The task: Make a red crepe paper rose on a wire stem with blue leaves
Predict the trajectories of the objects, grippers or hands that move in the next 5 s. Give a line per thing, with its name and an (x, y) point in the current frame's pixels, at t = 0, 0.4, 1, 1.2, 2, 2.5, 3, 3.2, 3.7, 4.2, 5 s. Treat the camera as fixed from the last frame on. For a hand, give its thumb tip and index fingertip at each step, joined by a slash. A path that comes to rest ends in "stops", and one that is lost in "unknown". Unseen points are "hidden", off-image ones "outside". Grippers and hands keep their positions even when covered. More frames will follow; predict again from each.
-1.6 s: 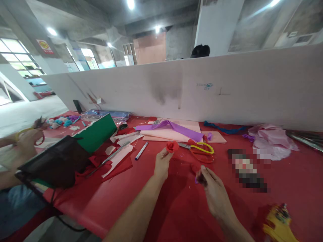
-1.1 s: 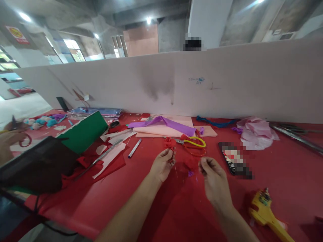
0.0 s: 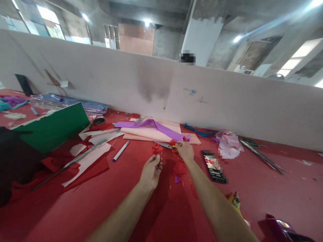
red crepe paper rose on wire stem: (157, 149) (162, 150) (171, 157) (172, 157) (171, 161) (170, 161) (172, 163) (172, 162) (168, 155) (170, 157) (168, 163)
red crepe paper petal: (176, 151) (178, 166) (179, 157) (181, 157) (179, 159) (178, 159) (179, 160) (179, 159) (178, 160) (178, 162) (165, 181)
left hand: (161, 155)/(158, 157) (166, 158)/(162, 158) (174, 165)/(170, 164) (175, 166)/(172, 163) (175, 165)/(173, 161) (173, 164)/(173, 160) (172, 164)/(174, 162) (174, 164)/(174, 162) (173, 164)/(171, 162) (174, 164)/(170, 165) (169, 172)/(167, 170)
right hand: (176, 143)/(177, 141) (186, 157)/(185, 156) (179, 163)/(181, 159) (181, 163)/(180, 161) (180, 167)/(177, 168) (179, 168)/(178, 173) (180, 168)/(178, 171) (180, 167)/(178, 169) (182, 163)/(181, 164) (181, 165)/(179, 169) (207, 195)/(202, 192)

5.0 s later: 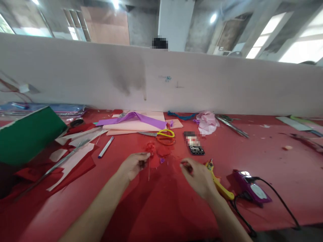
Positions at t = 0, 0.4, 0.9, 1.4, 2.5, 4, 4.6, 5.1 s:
red crepe paper rose on wire stem: (150, 148) (146, 152) (146, 156) (150, 157) stops
red crepe paper petal: (154, 161) (154, 161) (154, 161) (150, 166) (148, 168) (146, 169) (145, 169) (148, 166)
yellow hot glue gun: (214, 177) (211, 177) (177, 174) (160, 176) (162, 174) (158, 177) (157, 176) (171, 175)
left hand: (151, 155)/(150, 154) (147, 159)/(145, 159) (147, 160)/(145, 161) (147, 165)/(148, 164) (147, 165)/(148, 169) (147, 166)/(148, 166) (147, 165)/(148, 168) (148, 163)/(148, 164)
right hand: (184, 166)/(181, 165) (219, 187)/(213, 179) (176, 184)/(179, 193) (158, 182)/(164, 197) (162, 180)/(160, 179) (159, 184)/(157, 179) (159, 183)/(156, 176) (171, 185)/(169, 181)

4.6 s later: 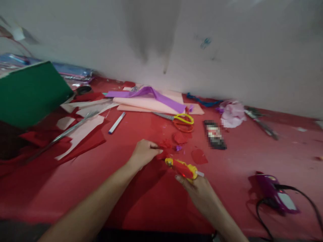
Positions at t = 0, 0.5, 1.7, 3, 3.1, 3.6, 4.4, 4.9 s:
red crepe paper rose on wire stem: (166, 145) (167, 142) (170, 128) (170, 125) (169, 124) (172, 127) (171, 126) (176, 127)
red crepe paper petal: (163, 155) (168, 153) (188, 142) (188, 142) (188, 142) (188, 142) (196, 134) (195, 132)
yellow hot glue gun: (183, 169) (203, 172) hidden hidden (270, 166) stops
left hand: (163, 150)/(162, 153) (164, 148)/(163, 148) (168, 134)/(168, 132) (168, 134)/(167, 132) (168, 133)/(166, 132) (171, 136)/(169, 134) (174, 135)/(169, 134) (178, 137)/(173, 134)
right hand: (178, 173)/(173, 163) (191, 177)/(187, 171) (230, 159)/(223, 149) (235, 140)/(232, 134) (231, 132)/(227, 127) (220, 133)/(215, 129) (192, 131)/(191, 131) (190, 133)/(187, 134)

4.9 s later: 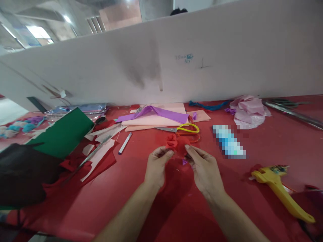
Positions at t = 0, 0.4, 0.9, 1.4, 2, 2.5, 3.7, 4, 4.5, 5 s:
red crepe paper rose on wire stem: (172, 142) (171, 144) (172, 144) (172, 145) (172, 147) (175, 148) (177, 147) (178, 147) (180, 146) (182, 144)
left hand: (174, 152)/(170, 149) (175, 153)/(172, 149) (175, 153)/(172, 150) (175, 154)/(173, 151) (175, 154)/(173, 150) (175, 153)/(175, 148) (173, 155)/(178, 153) (174, 154)/(178, 157) (173, 155)/(162, 142) (175, 152)/(178, 148)
right hand: (186, 147)/(185, 147) (184, 147)/(182, 146) (183, 148)/(181, 145) (184, 149)/(181, 145) (179, 154)/(181, 150) (178, 155)/(180, 151) (178, 155)/(177, 149) (178, 156)/(178, 150) (178, 155)/(181, 146) (182, 153)/(186, 145)

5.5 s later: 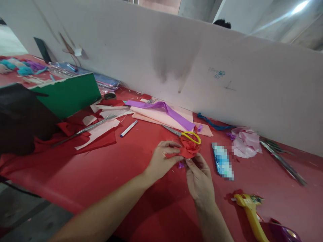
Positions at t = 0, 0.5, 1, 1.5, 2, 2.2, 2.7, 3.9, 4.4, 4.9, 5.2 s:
red crepe paper rose on wire stem: (189, 149) (190, 149) (189, 149) (189, 148) (192, 153) (190, 150) (185, 156) (181, 145) (186, 146) (184, 147) (183, 149)
left hand: (183, 156)/(185, 154) (184, 158)/(187, 155) (184, 157)/(186, 153) (185, 157)/(184, 155) (183, 161)/(186, 162) (184, 159)/(183, 155) (185, 162)/(182, 154) (180, 157)/(175, 152) (183, 158)/(180, 153) (182, 154)/(179, 150) (181, 154)/(178, 149)
right hand: (187, 158)/(192, 152) (188, 158)/(190, 155) (185, 157)/(187, 155) (188, 158)/(188, 154) (190, 158)/(205, 153) (190, 164)/(214, 156) (202, 156)/(194, 157) (183, 156)/(180, 155) (185, 155)/(183, 156) (183, 157)/(181, 154) (184, 158)/(182, 159)

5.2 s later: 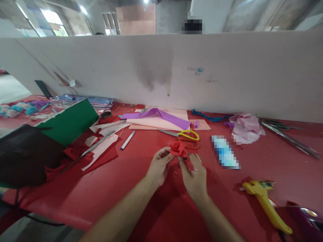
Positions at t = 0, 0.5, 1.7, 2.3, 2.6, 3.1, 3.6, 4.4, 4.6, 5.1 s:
red crepe paper rose on wire stem: (177, 149) (175, 153) (180, 144) (176, 150) (178, 153) (175, 156) (177, 149) (164, 144) (165, 146) (170, 143)
left hand: (176, 154)/(173, 150) (176, 158)/(173, 150) (177, 155)/(178, 154) (176, 157)/(174, 152) (177, 158)/(174, 152) (178, 161)/(177, 159) (179, 159)/(177, 153) (168, 148)/(171, 149) (170, 149)/(173, 152) (173, 151)/(173, 150)

